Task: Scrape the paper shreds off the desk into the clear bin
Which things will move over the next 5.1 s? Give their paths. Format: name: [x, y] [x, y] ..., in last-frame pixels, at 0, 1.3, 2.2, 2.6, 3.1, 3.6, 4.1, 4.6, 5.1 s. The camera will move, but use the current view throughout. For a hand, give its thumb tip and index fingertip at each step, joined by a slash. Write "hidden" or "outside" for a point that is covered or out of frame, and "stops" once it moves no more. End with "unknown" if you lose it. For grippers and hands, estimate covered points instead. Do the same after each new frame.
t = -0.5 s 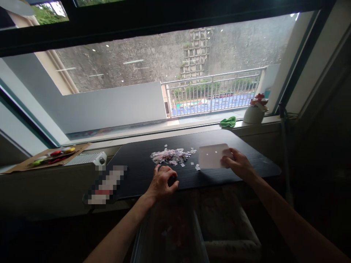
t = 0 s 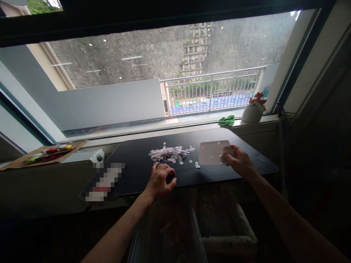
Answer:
white plastic scraper: [214, 153] hidden [219, 160] [218, 165] [218, 167] [215, 163] [212, 166] [214, 164] [214, 163]

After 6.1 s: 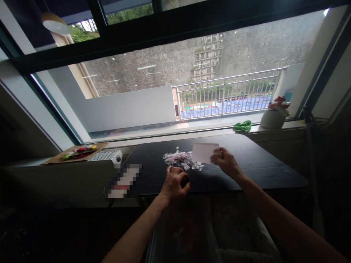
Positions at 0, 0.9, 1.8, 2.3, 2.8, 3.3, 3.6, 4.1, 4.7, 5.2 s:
white plastic scraper: [206, 153] [198, 152] [211, 154] [207, 155] [200, 159] [192, 165] [193, 164] [206, 166] [227, 169] [234, 169]
pile of paper shreds: [181, 160] [182, 160] [182, 160] [181, 161] [178, 161] [173, 161] [174, 161] [182, 161] stops
left hand: [188, 184]/[189, 181] [189, 185]/[189, 180] [182, 176]/[183, 176] [167, 176]/[169, 176] stops
right hand: [213, 156]/[213, 154] [205, 155]/[203, 152] [218, 156]/[218, 154] [212, 157]/[213, 153] [206, 161]/[206, 157] [201, 166]/[201, 162] [202, 166]/[201, 162] [218, 167]/[217, 164] [237, 170]/[235, 166] [244, 170]/[242, 166]

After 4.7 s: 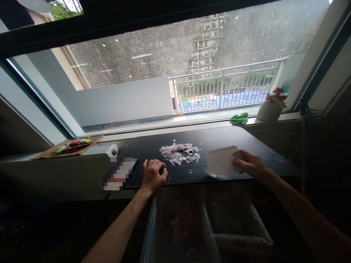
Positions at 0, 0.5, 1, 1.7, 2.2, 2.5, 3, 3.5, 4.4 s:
white plastic scraper: [223, 161] [230, 161] [224, 158] [206, 162] [200, 167] [214, 154] [209, 151] [213, 150] [225, 155]
left hand: [164, 169]/[165, 170] [164, 169]/[165, 170] [164, 169]/[165, 170] [165, 169]/[166, 171] [165, 169]/[166, 171] [164, 169]/[166, 171] [182, 169]/[184, 169] stops
right hand: [233, 161]/[231, 158] [240, 161]/[237, 157] [233, 160]/[231, 156] [213, 164]/[213, 161] [208, 169]/[208, 166] [220, 158]/[220, 154] [217, 152]/[217, 149] [221, 152]/[221, 148] [235, 155]/[233, 152]

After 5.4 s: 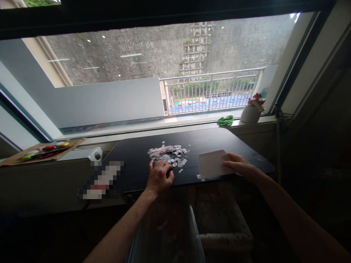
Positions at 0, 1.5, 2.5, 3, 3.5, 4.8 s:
white plastic scraper: [213, 164] [207, 152] [204, 155] [202, 152] [208, 154] [214, 160]
left hand: [171, 171]/[173, 170] [172, 172]/[174, 169] [181, 176]/[181, 170] [181, 175]/[183, 171] [184, 176]/[187, 171] [178, 185]/[183, 176]
right hand: [221, 163]/[220, 159] [216, 153]/[215, 151] [213, 155]/[212, 154] [213, 154]/[212, 151] [215, 155]/[216, 154] [216, 162]/[219, 160]

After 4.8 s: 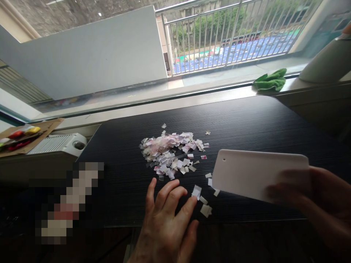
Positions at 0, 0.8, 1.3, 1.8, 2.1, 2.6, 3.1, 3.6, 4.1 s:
white plastic scraper: [260, 175] [242, 151] [244, 175] [269, 162] [261, 175] [264, 186] [247, 154] [236, 172] [258, 186]
left hand: [188, 218]/[197, 200] [195, 222]/[203, 203] [219, 238]/[220, 234] [198, 218]/[196, 195] [209, 219]/[204, 201] [229, 223]/[226, 205] [215, 218]/[212, 201] [219, 225]/[215, 207] [232, 224]/[234, 216]
right hand: [269, 184]/[272, 175] [256, 154]/[255, 151] [263, 175]/[264, 172] [289, 172]/[287, 169] [282, 181]/[278, 178] [287, 192]/[283, 188] [265, 162]/[267, 159] [254, 175]/[254, 169] [286, 191]/[276, 184]

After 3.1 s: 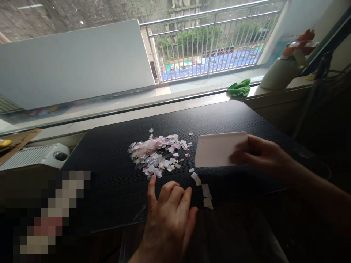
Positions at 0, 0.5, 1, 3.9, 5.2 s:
white plastic scraper: [221, 149] [214, 165] [230, 174] hidden [221, 167]
left hand: [197, 205]/[195, 191] [201, 211]/[198, 197] [211, 208]/[213, 202] [165, 200]/[171, 193] [198, 206]/[200, 207]
right hand: [233, 153]/[236, 151] [227, 165]/[228, 161] [247, 173]/[244, 171] unknown

